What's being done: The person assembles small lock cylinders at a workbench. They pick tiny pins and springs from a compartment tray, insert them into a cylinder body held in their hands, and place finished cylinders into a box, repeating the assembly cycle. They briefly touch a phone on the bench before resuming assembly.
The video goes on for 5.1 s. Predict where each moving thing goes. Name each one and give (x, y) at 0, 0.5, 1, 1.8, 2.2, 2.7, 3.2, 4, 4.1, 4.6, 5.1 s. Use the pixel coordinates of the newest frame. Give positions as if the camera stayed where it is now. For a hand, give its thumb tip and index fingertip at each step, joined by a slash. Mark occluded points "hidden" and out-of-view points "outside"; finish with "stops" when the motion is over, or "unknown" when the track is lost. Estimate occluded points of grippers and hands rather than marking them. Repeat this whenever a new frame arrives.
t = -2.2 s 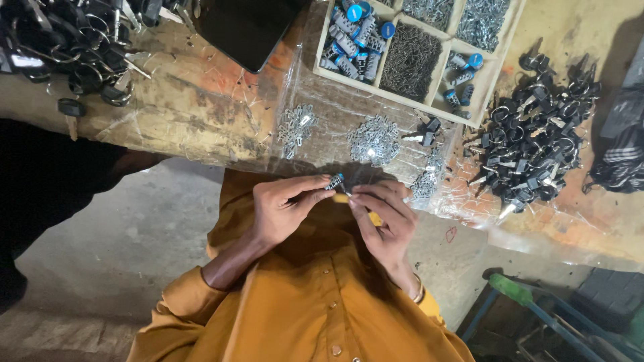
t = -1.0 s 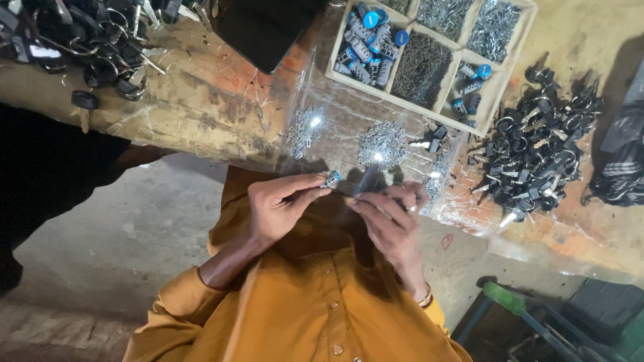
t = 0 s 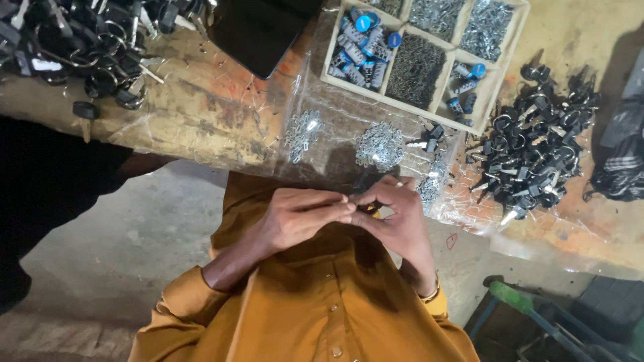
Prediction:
black-headed keys on a ring: (430, 138) (440, 160) (378, 206) hidden hidden hidden hidden hidden hidden hidden hidden
blue-capped lock cylinder: hidden hidden hidden hidden hidden hidden hidden (402, 61) (406, 59) (406, 71) (407, 77)
black-headed keys on a ring: hidden hidden hidden hidden hidden (503, 182) (431, 141) hidden hidden hidden hidden
left hand: (334, 214)/(346, 207) (344, 206)/(341, 191) (341, 204)/(342, 190) (348, 199)/(344, 182) (348, 206)/(348, 187) (397, 117)/(414, 108) (448, 104)/(464, 102) (397, 74)/(399, 50) (398, 75)/(403, 51) (396, 83)/(401, 61) (396, 90)/(397, 71)
right hand: (342, 220)/(354, 204) (431, 171)/(447, 164) (359, 210)/(364, 199) outside (486, 137)/(491, 124) (483, 162)/(495, 171) (427, 148)/(436, 138) (416, 81)/(419, 72) (421, 79)/(425, 70) (417, 85)/(422, 74) (423, 82)/(428, 71)

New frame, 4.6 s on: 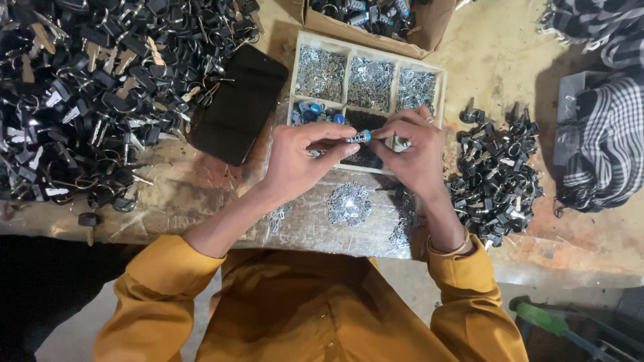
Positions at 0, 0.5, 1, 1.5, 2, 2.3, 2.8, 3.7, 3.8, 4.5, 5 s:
blue-capped lock cylinder: (358, 137) (360, 141) (356, 146) (359, 141) (358, 141) (359, 142) (358, 144) (356, 149) stops
left hand: (352, 148)/(353, 130) (354, 153)/(351, 138) (352, 156)/(349, 143) (353, 153)/(351, 139) (354, 155)/(351, 141) stops
right hand: (374, 142)/(376, 134) (376, 142)/(377, 133) (367, 149)/(361, 138) (371, 146)/(373, 136) (374, 141)/(376, 133) (375, 140)/(375, 134) (372, 144)/(369, 135) (365, 151)/(366, 143) stops

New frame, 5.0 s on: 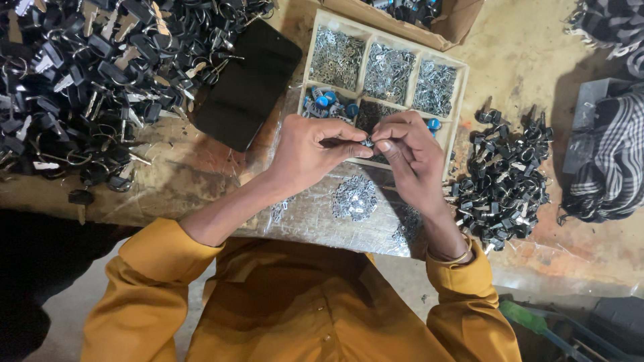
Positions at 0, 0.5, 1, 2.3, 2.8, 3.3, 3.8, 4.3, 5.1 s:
right hand: (381, 142)/(379, 135) (373, 146)/(372, 138) (374, 147)/(372, 139) (378, 133)/(380, 133) (378, 137)/(380, 130) (384, 138)/(382, 123) (387, 133)/(391, 130) (378, 138)/(380, 130) (390, 133)/(390, 125)

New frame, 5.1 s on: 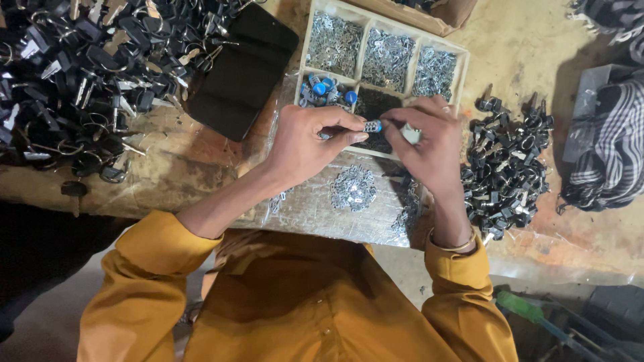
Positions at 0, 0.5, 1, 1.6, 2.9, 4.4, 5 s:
blue-capped lock cylinder: (371, 127) (371, 126) (367, 127) (366, 128) (366, 129) (330, 229) (330, 231)
left hand: (360, 135)/(360, 123) (360, 134)/(359, 124) (360, 135)/(361, 124) (360, 136)/(361, 125) (352, 138)/(351, 127) (321, 240)/(321, 228) (322, 240)/(319, 229)
right hand: (389, 122)/(389, 113) (383, 123)/(385, 117) (375, 129)/(374, 119) (373, 130)/(373, 120) (400, 196)/(405, 183) (341, 237)/(349, 220) (375, 226)/(390, 211)

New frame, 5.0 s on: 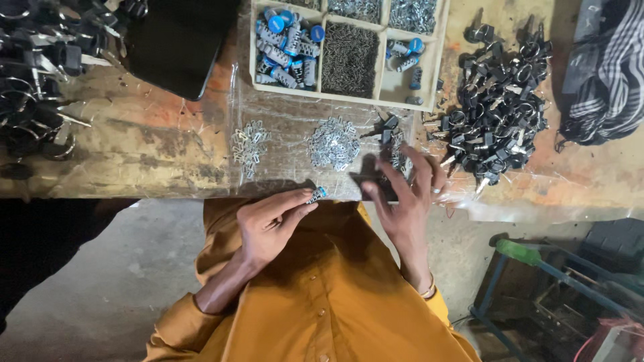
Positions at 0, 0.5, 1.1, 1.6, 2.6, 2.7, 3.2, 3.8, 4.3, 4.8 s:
blue-capped lock cylinder: (317, 194) (311, 192) (313, 191) (317, 191) (306, 192) (306, 192) (310, 191) (306, 192) (297, 189) (313, 190)
left hand: (310, 204)/(305, 193) (304, 203)/(300, 191) (307, 200)/(304, 187) (310, 201)/(307, 190) (297, 204)/(294, 191) (298, 204)/(295, 191) (303, 202)/(298, 188) (296, 203)/(293, 190) (287, 200)/(287, 188) (304, 201)/(302, 190)
right hand: (365, 185)/(379, 166) (361, 200)/(387, 164) (341, 200)/(341, 192) (328, 199)/(340, 179) (326, 204)/(342, 173) (330, 204)/(339, 181) (331, 204)/(332, 198) (320, 195)/(318, 181) (314, 205)/(323, 171) (349, 193)/(351, 188)

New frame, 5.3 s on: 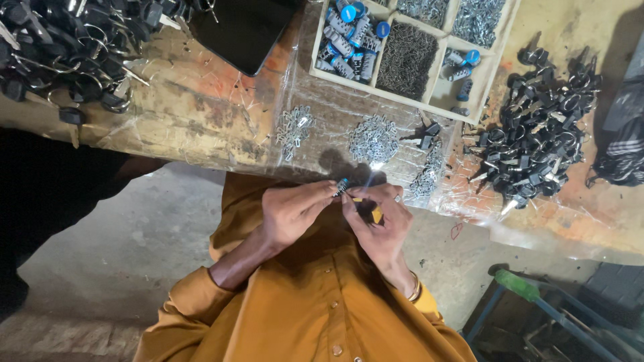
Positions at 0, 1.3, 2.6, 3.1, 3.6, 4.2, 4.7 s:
blue-capped lock cylinder: (340, 187) (325, 179) (285, 169) (314, 175) (317, 175) (337, 196) (341, 205)
left hand: (328, 197)/(331, 186) (318, 190)/(315, 174) (280, 183)/(275, 168) (307, 189)/(303, 175) (314, 187)/(307, 174) (321, 205)/(327, 197) (339, 213)/(340, 197)
right hand: (348, 199)/(357, 193) (386, 209)/(390, 202) (310, 182)/(313, 156) (341, 189)/(340, 179) (342, 189)/(343, 180) (334, 207)/(343, 189) (419, 155)/(433, 139)

